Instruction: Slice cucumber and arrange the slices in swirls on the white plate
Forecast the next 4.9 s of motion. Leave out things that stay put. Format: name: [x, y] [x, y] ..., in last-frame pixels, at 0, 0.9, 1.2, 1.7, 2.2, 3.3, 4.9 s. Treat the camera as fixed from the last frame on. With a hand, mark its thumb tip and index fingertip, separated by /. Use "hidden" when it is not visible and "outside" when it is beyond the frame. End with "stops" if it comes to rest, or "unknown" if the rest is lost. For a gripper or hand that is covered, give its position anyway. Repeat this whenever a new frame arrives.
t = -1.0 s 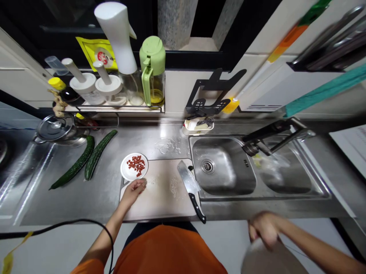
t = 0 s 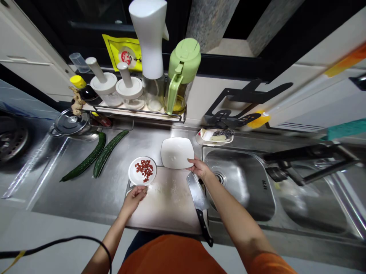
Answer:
long green cucumber: [108, 151] [108, 151] [108, 151] [109, 149] [113, 144] [151, 202] [158, 197]
black-handled kitchen knife: [199, 205] [199, 205] [199, 205] [199, 205] [198, 197] [194, 200] hidden
left hand: [146, 190]/[146, 189] [139, 190]/[139, 188] [128, 183]/[127, 181] [118, 147]/[113, 139] [120, 142]/[115, 138] [163, 199]/[165, 188] [177, 194]/[183, 190]
right hand: [188, 160]/[187, 153] [184, 161]/[187, 160] [184, 161]/[190, 159] [191, 179]/[194, 176] [192, 205]/[192, 205] [198, 219]/[197, 206] unknown

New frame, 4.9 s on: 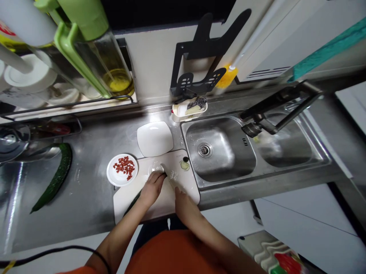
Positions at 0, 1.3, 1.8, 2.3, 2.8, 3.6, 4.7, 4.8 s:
long green cucumber: [143, 192] [152, 184] [146, 190] [141, 194] [144, 191] [146, 189] stops
black-handled kitchen knife: hidden [193, 179] [177, 183] [172, 180] [171, 183] [173, 186] [170, 182] [170, 181]
left hand: [163, 181]/[168, 175] [188, 174]/[187, 171] [162, 176]/[163, 171] [162, 180]/[166, 175] [159, 179]/[163, 174] stops

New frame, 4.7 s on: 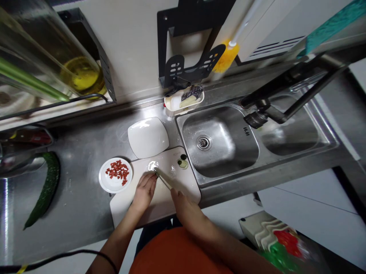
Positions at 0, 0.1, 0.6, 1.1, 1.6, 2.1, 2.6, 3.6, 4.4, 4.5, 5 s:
right hand: [181, 198]/[173, 196] [179, 197]/[172, 194] [183, 201]/[175, 197] [187, 209]/[178, 205] [187, 209]/[178, 205] [185, 204]/[175, 201] [178, 197]/[172, 196] [186, 210]/[177, 203] [187, 210]/[177, 205] [187, 209]/[177, 203] [183, 202]/[174, 199]

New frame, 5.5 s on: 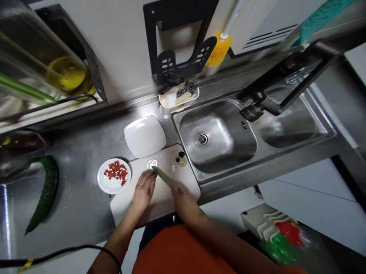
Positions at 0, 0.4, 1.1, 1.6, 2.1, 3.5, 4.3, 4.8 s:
black-handled kitchen knife: [168, 180] [169, 183] [169, 189] [169, 188] [166, 182] [169, 189] [167, 186] hidden
right hand: [181, 196]/[172, 192] [184, 201]/[175, 197] [186, 206]/[177, 202] [186, 204]/[176, 201] [180, 196]/[172, 194] [187, 205]/[177, 203] [180, 200]/[173, 198] unknown

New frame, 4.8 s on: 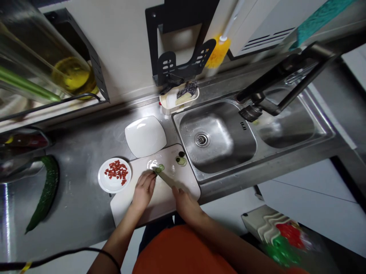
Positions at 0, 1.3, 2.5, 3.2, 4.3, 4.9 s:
black-handled kitchen knife: hidden [169, 189] [168, 181] [169, 191] [167, 186] [168, 180]

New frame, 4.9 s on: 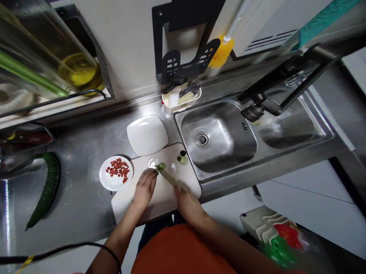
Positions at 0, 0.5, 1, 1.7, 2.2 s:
black-handled kitchen knife: [170, 179] [171, 187] [171, 189] [169, 186] [168, 180]
right hand: [184, 197]/[175, 192] [189, 206]/[179, 201] [187, 205]/[178, 202] [183, 199]/[175, 196] [178, 193]/[171, 189]

